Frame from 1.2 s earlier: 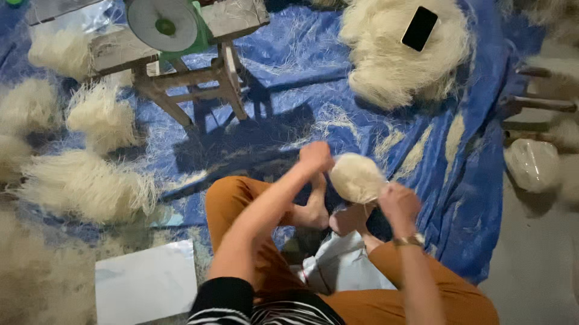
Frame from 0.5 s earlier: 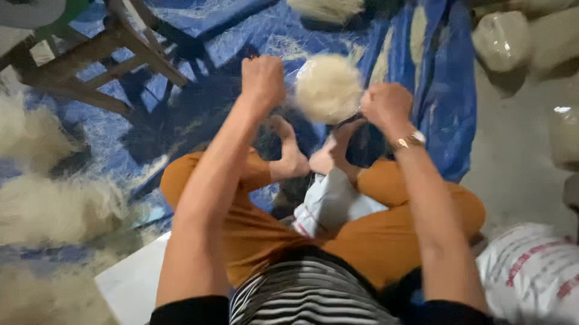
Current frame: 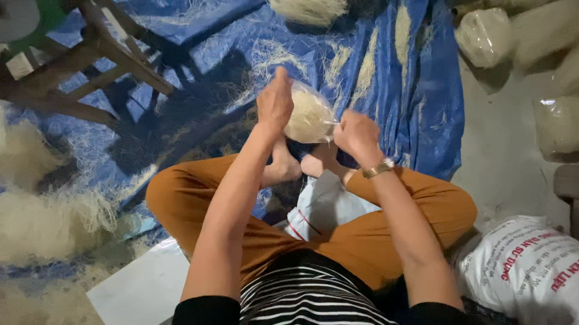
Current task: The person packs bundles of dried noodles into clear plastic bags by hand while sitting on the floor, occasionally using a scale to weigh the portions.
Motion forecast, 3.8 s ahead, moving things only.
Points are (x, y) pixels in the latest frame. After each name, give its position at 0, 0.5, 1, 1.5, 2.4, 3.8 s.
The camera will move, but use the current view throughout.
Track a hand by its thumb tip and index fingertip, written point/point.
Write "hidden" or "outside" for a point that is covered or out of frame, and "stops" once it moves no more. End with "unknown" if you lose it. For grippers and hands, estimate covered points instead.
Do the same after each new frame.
clear plastic bag of dried noodles: (308, 116) (311, 115) (315, 122) (311, 116) (305, 118) (313, 131)
left hand: (287, 83)/(285, 84) (282, 114)/(272, 96) (281, 98)/(286, 89) (320, 140)/(326, 130) (332, 147)/(332, 152) (287, 119)/(286, 119)
right hand: (336, 131)/(343, 130) (343, 106)/(343, 115) (359, 117)/(353, 97) (342, 147)/(334, 141) (333, 136)/(338, 115) (334, 135)/(339, 123)

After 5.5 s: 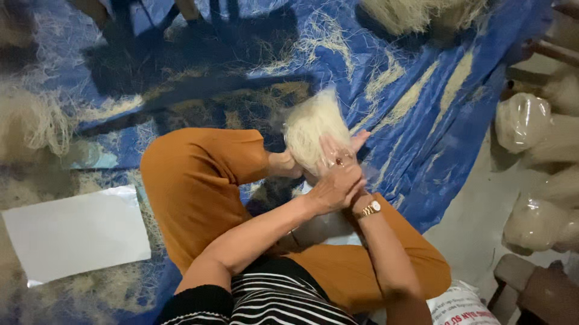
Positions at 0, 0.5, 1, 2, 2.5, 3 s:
clear plastic bag of dried noodles: (318, 132) (312, 143) (330, 145) (330, 140) (332, 129) (332, 133)
left hand: (366, 187)/(357, 188) (368, 204)/(358, 202) (300, 116)/(301, 111) (306, 102)/(334, 113) (317, 119)/(309, 118) (309, 116)/(304, 119)
right hand: (330, 154)/(350, 133) (309, 174)/(304, 144) (325, 167)/(350, 134) (306, 179)/(326, 135) (308, 169)/(316, 143) (328, 164)/(336, 155)

